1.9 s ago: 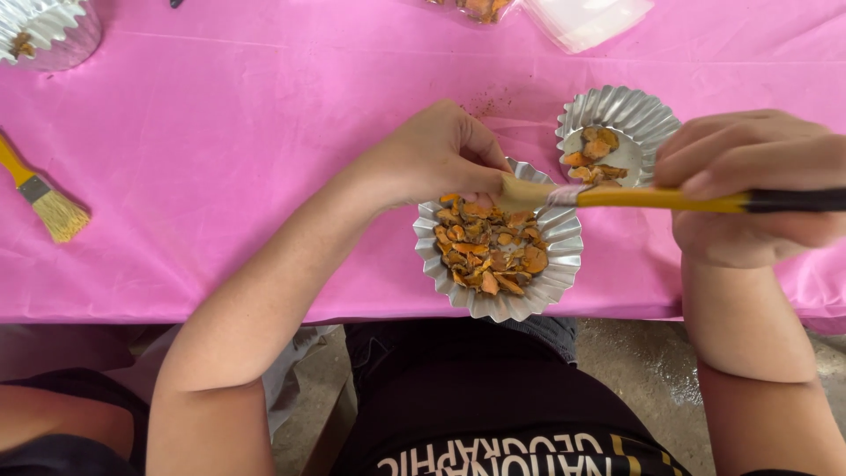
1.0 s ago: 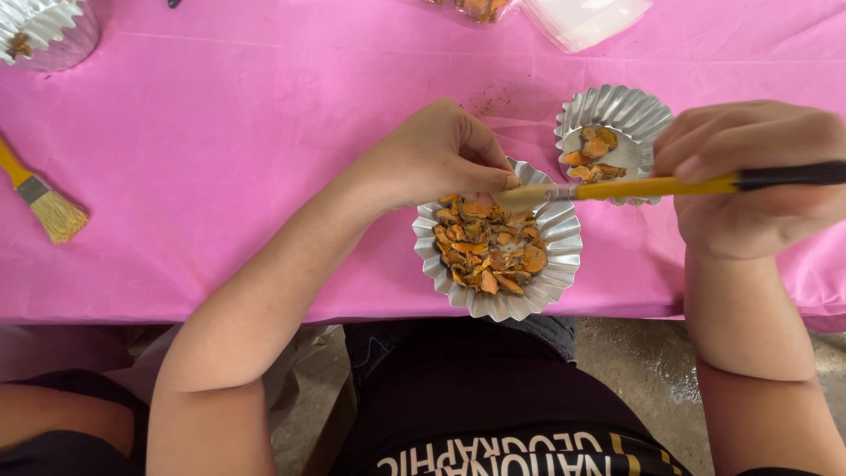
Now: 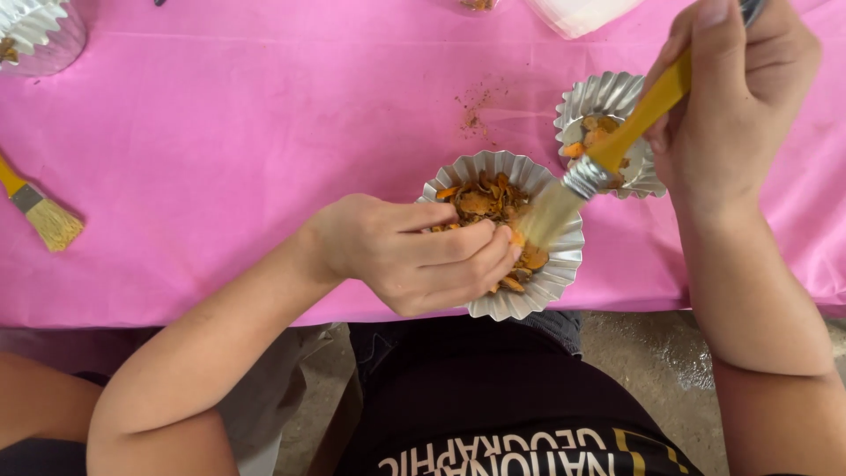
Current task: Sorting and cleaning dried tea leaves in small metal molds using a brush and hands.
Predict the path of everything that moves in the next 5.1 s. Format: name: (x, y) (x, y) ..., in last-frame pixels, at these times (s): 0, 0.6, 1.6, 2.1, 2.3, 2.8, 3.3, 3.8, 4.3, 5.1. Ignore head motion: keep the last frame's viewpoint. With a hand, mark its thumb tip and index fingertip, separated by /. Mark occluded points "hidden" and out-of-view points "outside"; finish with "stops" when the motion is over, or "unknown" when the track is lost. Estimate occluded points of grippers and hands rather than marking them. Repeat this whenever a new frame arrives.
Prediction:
yellow-handled paintbrush with black tip: (640, 122) (632, 117) (623, 117) (658, 98) (620, 112) (624, 198) (618, 214) (690, 119) (656, 88) (622, 117)
dried orange slice: (517, 238) (514, 240) (517, 242) (514, 226) (513, 234) (481, 159) (484, 164) (494, 167) (523, 219) (517, 236)
left hand: (503, 246)/(514, 244) (499, 249)/(514, 245) (505, 243)/(512, 241) (506, 243)/(505, 234) (512, 238)/(503, 234) (478, 154)/(484, 153) (481, 159)/(486, 158) (488, 165)/(486, 162) (493, 233)/(513, 232) (506, 245)/(513, 235)
right hand: outside/(676, 64) (673, 9)/(687, 49) (662, 7)/(670, 48) outside/(724, 4) (670, 9)/(666, 49) (681, 216)/(686, 212) (678, 223)/(672, 226) outside/(791, 72) outside/(701, 10) (654, 14)/(668, 35)

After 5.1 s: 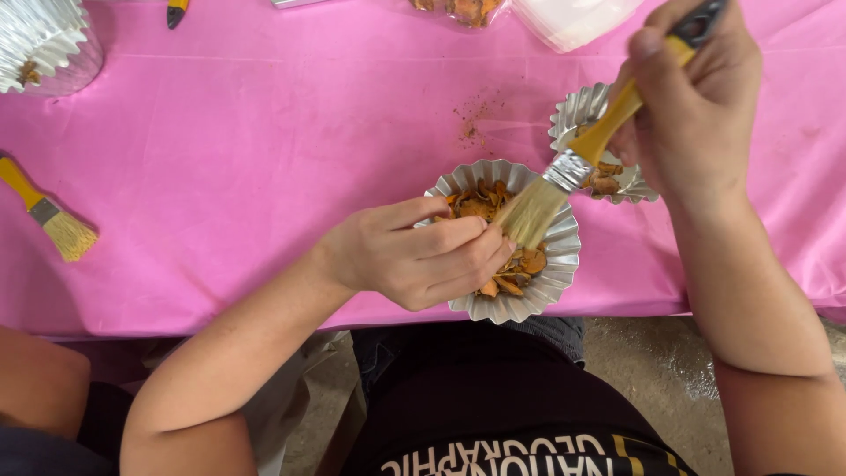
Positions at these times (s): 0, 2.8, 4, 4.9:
yellow-handled paintbrush with black tip: (608, 126) (650, 63) (642, 139) (654, 148)
dried orange slice: hidden (497, 234) (487, 183) (489, 178)
left hand: (499, 247)/(506, 237) (492, 225)/(493, 231) (484, 184)/(483, 194) (487, 178)/(484, 187)
right hand: (633, 30)/(648, 49) (841, 49)/(755, 115) (697, 77)/(691, 70) (726, 101)/(721, 95)

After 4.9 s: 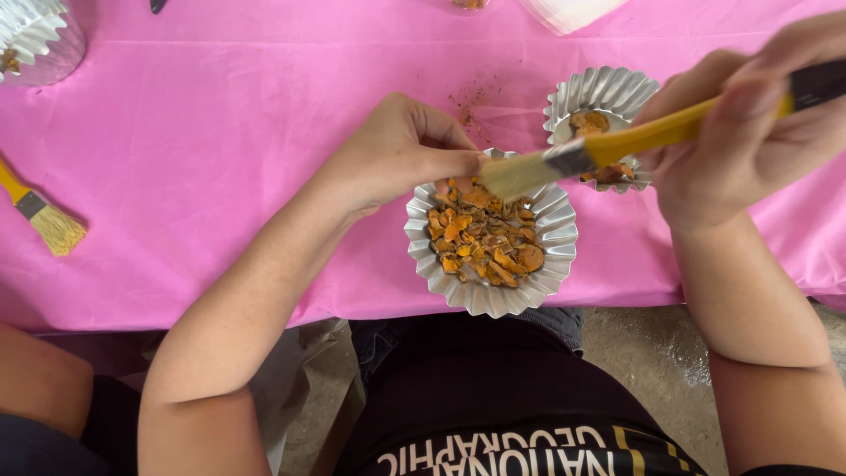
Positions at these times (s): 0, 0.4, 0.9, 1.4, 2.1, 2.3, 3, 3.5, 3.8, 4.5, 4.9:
yellow-handled paintbrush with black tip: (661, 131) (638, 122) (498, 81) (527, 52) (684, 82) (685, 96) (692, 88) (672, 78) (668, 83) (683, 48) (695, 50)
dried orange slice: (486, 165) (489, 168) (490, 145) (507, 114) (499, 135) (504, 145) (504, 150) (508, 156) (508, 147) (506, 138) (505, 138)
left hand: (485, 165)/(482, 174) (483, 166)/(480, 175) (479, 136)/(462, 152) (500, 129)/(504, 111) (489, 134)/(483, 132) (493, 143)/(485, 142) (494, 152)/(490, 150) (498, 156)/(492, 152) (497, 150)/(486, 150) (494, 146)/(481, 145) (494, 143)/(485, 144)
right hand: (741, 78)/(734, 73) (704, 79)/(713, 72) (537, 163)/(534, 162) (537, 107)/(554, 102) outside/(764, 60) (834, 48)/(750, 75) (836, 31)/(753, 63) outside/(732, 49) outside/(733, 45) outside/(741, 9) outside/(763, 30)

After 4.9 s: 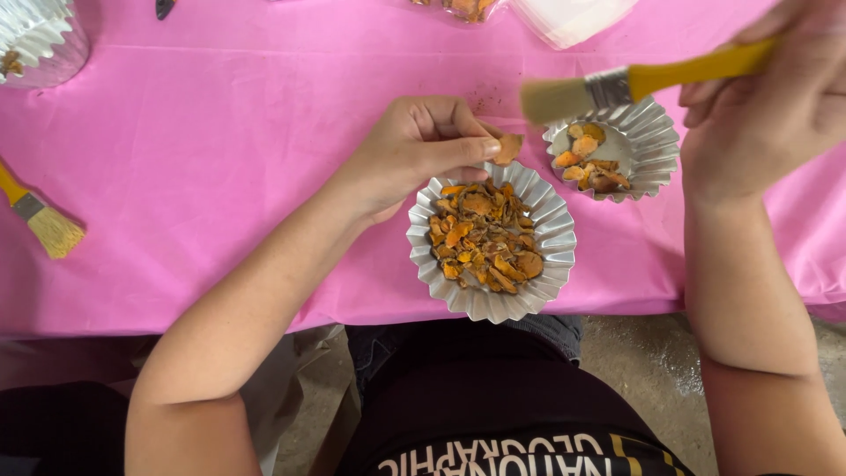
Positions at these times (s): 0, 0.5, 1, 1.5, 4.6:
yellow-handled paintbrush with black tip: (687, 69) (729, 36) (670, 77) (653, 83) (667, 87)
dried orange slice: (506, 148) (525, 150) (521, 160) (524, 167) hidden
left hand: (496, 153)/(487, 154) (508, 146)/(500, 153) (540, 161)/(577, 147) (517, 151)/(591, 166) (498, 209)/(505, 208)
right hand: (820, 15)/(750, 52) outside/(761, 66) outside/(728, 69) outside/(701, 44) (794, 79)/(716, 120)

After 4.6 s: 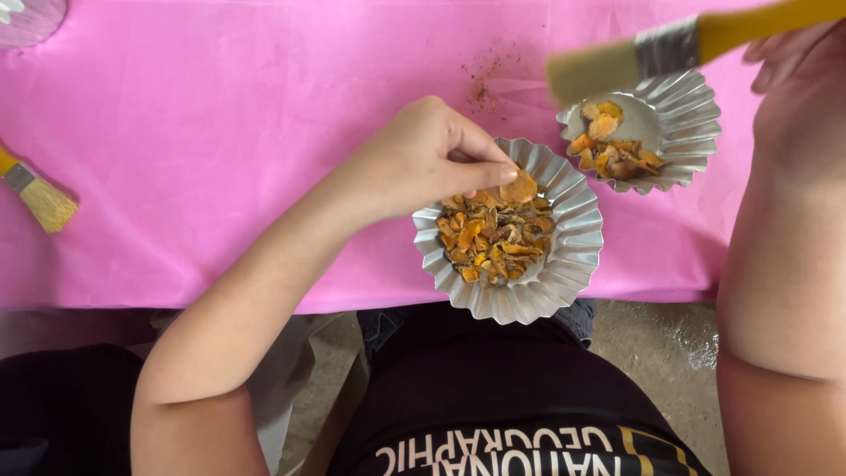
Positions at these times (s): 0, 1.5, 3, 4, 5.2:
yellow-handled paintbrush with black tip: (727, 32) (688, 131) (696, 64) (674, 90) (675, 93)
dried orange slice: (518, 188) (516, 164) (565, 210) (571, 240) (560, 231)
left hand: (515, 181)/(524, 180) (512, 162)/(512, 169) (552, 203)/(540, 205) (556, 246)/(528, 249) (542, 235)/(531, 232)
right hand: outside/(783, 73) outside/(760, 100) outside/(750, 10) outside/(708, 23) outside/(717, 29)

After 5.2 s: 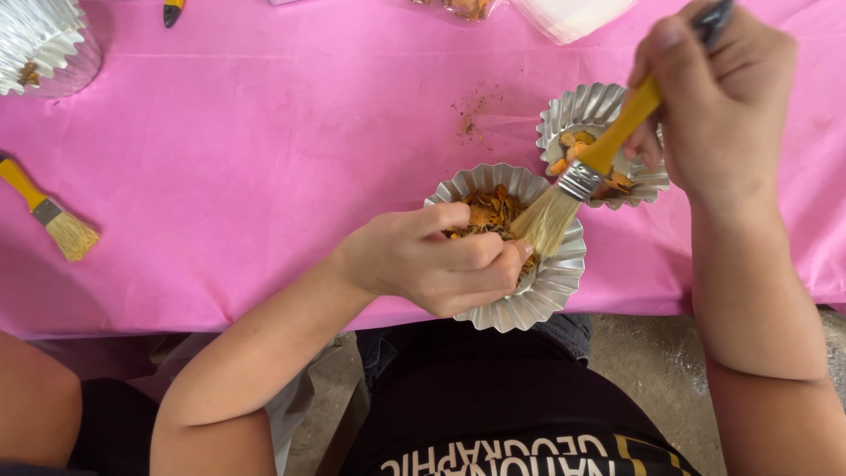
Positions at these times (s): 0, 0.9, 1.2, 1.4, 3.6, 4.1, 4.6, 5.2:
yellow-handled paintbrush with black tip: (621, 128) (666, 103) (638, 108) (636, 111) hidden hidden (728, 57) (629, 159)
dried orange slice: (531, 246) (535, 227) (528, 223) (533, 232) hidden hidden hidden hidden
left hand: (515, 249)/(507, 248) (518, 238)/(504, 243) (512, 236)/(514, 231) (520, 237)/(511, 236) (523, 167)/(515, 180) (446, 234)/(466, 221) (473, 207)/(479, 208) (476, 196)/(477, 200)
right hand: (673, 6)/(649, 77) outside/(701, 53) (694, 5)/(671, 62) outside/(665, 67) unknown

